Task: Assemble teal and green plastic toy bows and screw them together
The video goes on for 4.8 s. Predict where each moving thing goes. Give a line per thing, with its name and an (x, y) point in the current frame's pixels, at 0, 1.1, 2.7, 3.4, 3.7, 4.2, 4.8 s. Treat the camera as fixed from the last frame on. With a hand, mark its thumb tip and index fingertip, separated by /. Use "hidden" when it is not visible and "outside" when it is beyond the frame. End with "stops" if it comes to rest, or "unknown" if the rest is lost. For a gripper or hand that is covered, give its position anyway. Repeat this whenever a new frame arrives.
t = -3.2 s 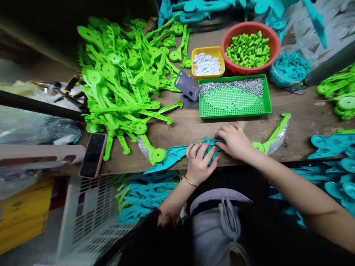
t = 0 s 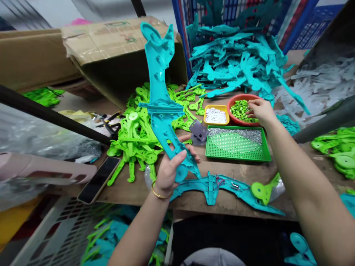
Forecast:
teal bow cover shell: (161, 109) (164, 116) hidden (208, 223) (214, 244) (214, 264) (135, 206)
small green plastic peg: hidden hidden hidden (230, 114) (201, 159) (197, 170) hidden
left hand: (188, 152)/(189, 139) (162, 142)/(193, 139) unknown
right hand: (248, 106)/(245, 104) (216, 142)/(214, 141) (227, 135)/(228, 143) (230, 119)/(230, 116) (205, 164)/(201, 162) (199, 175)/(196, 175) (226, 249)/(213, 214)

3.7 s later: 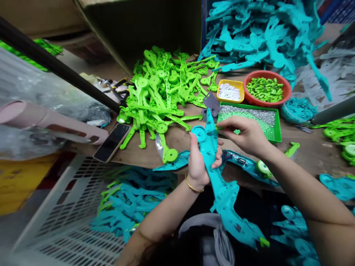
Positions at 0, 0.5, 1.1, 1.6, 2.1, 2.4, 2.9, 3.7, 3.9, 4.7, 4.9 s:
teal bow cover shell: (225, 196) (224, 210) (152, 160) (248, 138) (251, 152) (246, 156) (244, 158) (241, 161) (243, 162) (261, 162) (267, 161)
green bow limb with clear blade: (163, 146) (163, 146) (163, 146) (175, 147) (183, 140) (183, 140) (183, 140) (183, 140) (186, 141) (203, 144) (207, 143)
green bow limb with clear blade: (290, 151) (290, 151) (290, 151) (290, 151) (290, 151) (290, 151) (290, 151) (290, 151) (290, 151) (344, 172) (339, 163)
small green plastic peg: (265, 242) (262, 265) hidden hidden hidden hidden hidden hidden hidden hidden hidden
small green plastic peg: (217, 126) (212, 136) hidden hidden hidden hidden hidden hidden hidden hidden hidden
left hand: (191, 129)/(219, 138) (194, 138)/(220, 147) (133, 146)/(153, 151) (178, 157)/(171, 150) (176, 160)/(173, 153) (170, 158)/(167, 154) (171, 156)/(170, 154) (201, 149)/(201, 145) (243, 147)/(242, 144) (301, 180)/(285, 170) (294, 179)/(278, 166)
right hand: (221, 131)/(216, 129) (214, 140)/(210, 142) (231, 203)/(220, 179) (274, 160)/(271, 137) (279, 169)/(272, 147) (274, 169)/(268, 147) (268, 170)/(265, 151) (259, 175)/(261, 156) (265, 169)/(266, 155) (319, 187)/(301, 184) (315, 180)/(302, 169)

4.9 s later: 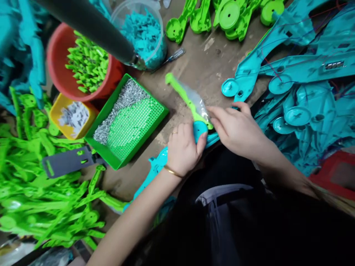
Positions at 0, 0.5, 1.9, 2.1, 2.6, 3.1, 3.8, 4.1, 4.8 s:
teal bow cover shell: (160, 163) (161, 148) (151, 156) (151, 156) (153, 156) (173, 159) (168, 149) (169, 139) (182, 106)
green bow limb with clear blade: (113, 202) (113, 183) (110, 195) (108, 196) (109, 193) (106, 191) (110, 198) (116, 192) (121, 176)
green bow limb with clear blade: (190, 99) (193, 96) (188, 86) (187, 80) (193, 71) (193, 62) (187, 41) (194, 30) (198, 27)
left hand: (207, 133)/(196, 125) (201, 134)/(193, 120) (195, 118)/(194, 129) (195, 111)/(192, 133) (200, 106)/(196, 127) (178, 120)/(179, 132) (147, 152)/(159, 166) (151, 147)/(162, 161) (160, 139)/(163, 159)
right hand: (214, 120)/(204, 114) (217, 144)/(219, 137) (225, 124)/(222, 128) (230, 115)/(222, 121) (210, 128)/(210, 126) (210, 123)/(210, 126) (203, 127)/(199, 133) (166, 148)/(180, 149) (163, 190)/(175, 185)

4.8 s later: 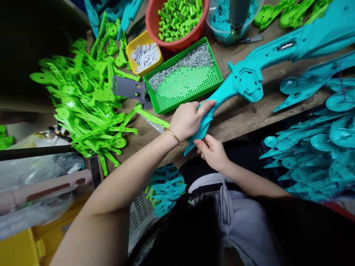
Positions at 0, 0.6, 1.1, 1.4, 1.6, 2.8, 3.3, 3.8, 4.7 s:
teal bow cover shell: (247, 80) (228, 101) (211, 113) (217, 114) (210, 108) stops
green bow limb with clear blade: (153, 121) (144, 123) (133, 131) (139, 128) (134, 127) stops
green bow limb with clear blade: (309, 10) (311, 9) (261, 38) (269, 30) (254, 37) (246, 24) (245, 34) (239, 43) (228, 47)
grey electric screwdriver: (240, 15) (240, 15) (240, 15) (240, 15) (240, 15) (240, 15) (240, 15) (224, 8) outside
left hand: (212, 100)/(200, 119) (194, 110)/(193, 123) (181, 122)/(181, 135) (186, 120)/(185, 133) (182, 115)/(183, 129) (180, 116)/(179, 129) (181, 116)/(179, 129) (179, 114)/(179, 128) (179, 113)/(179, 128)
right hand: (191, 143)/(197, 147) (213, 138)/(216, 136) unknown

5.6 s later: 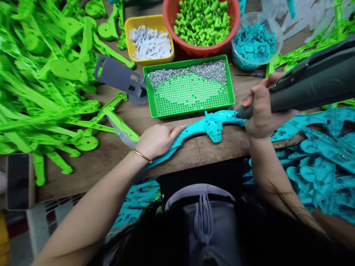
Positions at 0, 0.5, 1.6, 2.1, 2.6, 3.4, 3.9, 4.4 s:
teal bow cover shell: (213, 126) (221, 130) (206, 129) stops
green bow limb with clear blade: (122, 129) (137, 134) (154, 138) (152, 141) (147, 141) (133, 129) (132, 126) (130, 128)
green bow limb with clear blade: (273, 93) (277, 93) (259, 89) stops
grey electric screwdriver: (308, 83) outside (155, 17) (64, 38) (108, 34) (163, 29) (146, 38) (125, 49)
left hand: (184, 126)/(176, 136) (200, 127)/(188, 137) (134, 116)/(133, 111) (138, 116)/(133, 114) (128, 115)/(127, 112) (144, 138)/(133, 121) (146, 135)/(137, 124) (140, 136)/(139, 130)
right hand: (258, 89)/(266, 75) (206, 32)/(215, 20) (89, 33)/(100, 28) (32, 74)/(68, 70) unknown

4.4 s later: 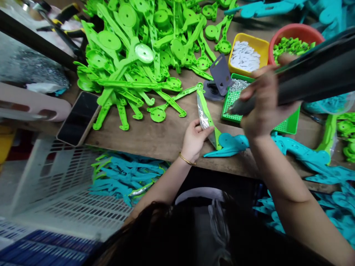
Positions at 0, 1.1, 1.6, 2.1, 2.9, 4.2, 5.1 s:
grey electric screwdriver: (308, 78) (328, 132) (302, 132) (320, 113) (327, 82) (331, 112) (327, 104)
left hand: (216, 127)/(206, 121) (227, 140)/(210, 126) (227, 139)/(209, 125) (227, 139)/(213, 131) (223, 139)/(215, 133) (222, 137)/(214, 131) (216, 150)/(210, 139)
right hand: (262, 79)/(260, 73) (295, 123)/(313, 106) (241, 134)/(258, 114) (287, 97)/(300, 89) (279, 81)/(282, 84) (286, 102)/(305, 83) (323, 83)/(321, 82)

